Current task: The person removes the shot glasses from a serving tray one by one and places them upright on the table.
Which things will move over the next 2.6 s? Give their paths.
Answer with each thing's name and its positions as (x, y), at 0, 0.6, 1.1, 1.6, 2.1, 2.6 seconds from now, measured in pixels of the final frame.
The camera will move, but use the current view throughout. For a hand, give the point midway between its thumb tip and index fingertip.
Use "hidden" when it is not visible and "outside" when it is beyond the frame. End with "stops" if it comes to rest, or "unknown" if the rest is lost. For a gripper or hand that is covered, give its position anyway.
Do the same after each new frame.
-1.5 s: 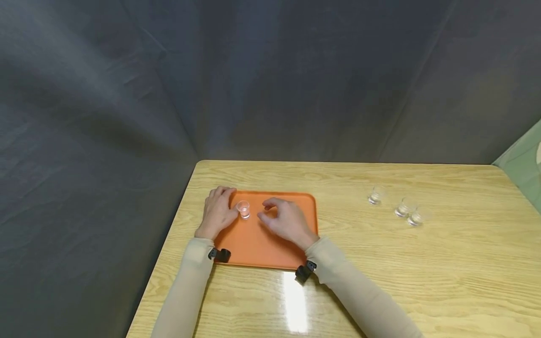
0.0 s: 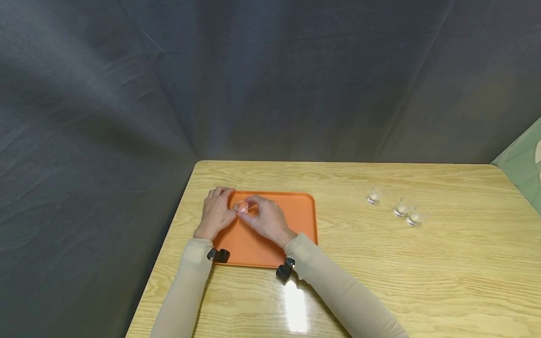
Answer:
clear shot glass: (243, 209) (243, 210) (250, 211) (261, 207) (275, 201) (286, 199)
right hand: (247, 207) (247, 208) (255, 205) (266, 202) (280, 196) (292, 192)

